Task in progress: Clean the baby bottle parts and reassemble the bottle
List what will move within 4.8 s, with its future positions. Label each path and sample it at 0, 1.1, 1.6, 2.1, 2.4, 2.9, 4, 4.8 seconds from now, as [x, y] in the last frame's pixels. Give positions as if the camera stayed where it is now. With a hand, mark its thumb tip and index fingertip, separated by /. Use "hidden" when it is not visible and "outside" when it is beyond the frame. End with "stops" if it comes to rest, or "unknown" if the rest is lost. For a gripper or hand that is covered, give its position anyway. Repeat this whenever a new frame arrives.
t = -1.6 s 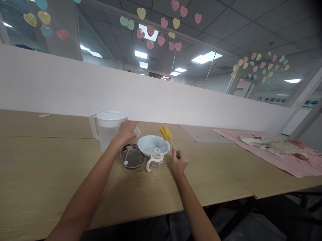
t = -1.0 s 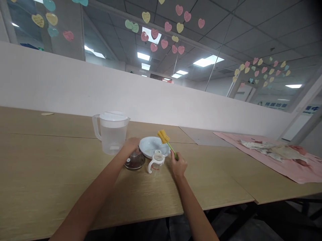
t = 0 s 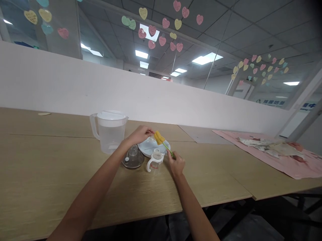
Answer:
white screw collar ring: [156, 153] [156, 153] [156, 153] [155, 149] [153, 148] [159, 135] [135, 151] [135, 154]
clear silicone nipple: [151, 139] [135, 145] hidden hidden hidden hidden hidden hidden
left hand: [153, 135]/[155, 135] [133, 149]/[133, 150] [138, 153]/[137, 152] unknown

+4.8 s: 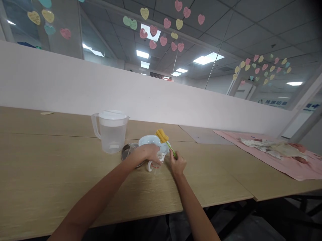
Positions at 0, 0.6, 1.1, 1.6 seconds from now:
yellow sponge brush with green handle: [167, 141] [175, 140] [163, 143] [164, 146]
clear baby bottle with white handles: [157, 161] [157, 137] [146, 132] [153, 136]
left hand: [161, 164]/[159, 156] [157, 144]/[163, 134] [146, 133]/[154, 130] [160, 142]/[163, 142]

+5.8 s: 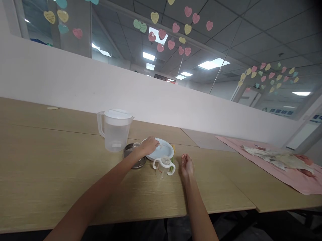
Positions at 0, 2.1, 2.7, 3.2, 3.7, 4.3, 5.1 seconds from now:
right hand: [187, 153]/[187, 156] [182, 152]/[183, 153] [183, 152]/[185, 152] [183, 152]/[185, 153] [181, 152]/[182, 152] stops

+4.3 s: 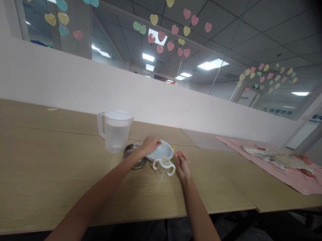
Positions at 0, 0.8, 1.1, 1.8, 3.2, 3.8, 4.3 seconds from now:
left hand: [160, 144]/[162, 145] [161, 144]/[163, 145] [161, 144]/[163, 145] [162, 146]/[164, 146] [164, 149]/[166, 150] [161, 144]/[163, 146] [164, 145]/[166, 147]
right hand: [178, 152]/[180, 153] [179, 152]/[180, 152] [179, 152]/[180, 153] [175, 152]/[175, 152] [172, 153]/[173, 153] [182, 151]/[182, 152] [179, 151]/[180, 152]

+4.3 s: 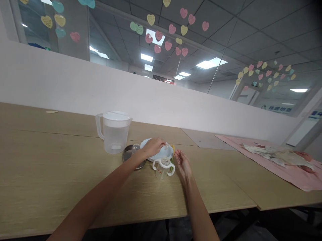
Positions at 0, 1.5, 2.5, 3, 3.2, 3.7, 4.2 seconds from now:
clear silicone nipple: hidden hidden hidden hidden [154, 150] [155, 149] [174, 138]
left hand: [164, 145]/[166, 147] [164, 149]/[168, 150] [167, 147]/[172, 149] [157, 142]/[161, 143] [154, 147]/[157, 148] [157, 144]/[160, 143] [172, 142]/[173, 141]
right hand: [179, 151]/[180, 152] [174, 152]/[175, 158] [190, 152]/[189, 159] [188, 152]/[186, 158] [187, 152]/[184, 155] [175, 153]/[173, 155] [172, 153]/[170, 156]

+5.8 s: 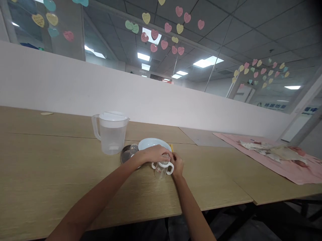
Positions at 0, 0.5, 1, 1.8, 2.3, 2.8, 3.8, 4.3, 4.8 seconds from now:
white screw collar ring: hidden hidden [135, 159] [176, 157] [185, 161] [183, 160] [165, 158] stops
left hand: [168, 161]/[172, 162] [164, 149]/[160, 153] [138, 156]/[140, 154] [174, 156]/[174, 151] [186, 167]/[188, 164] [186, 172]/[183, 172] unknown
right hand: [171, 153]/[168, 155] [171, 152]/[169, 155] [173, 153]/[169, 156] [169, 160]/[178, 149] unknown

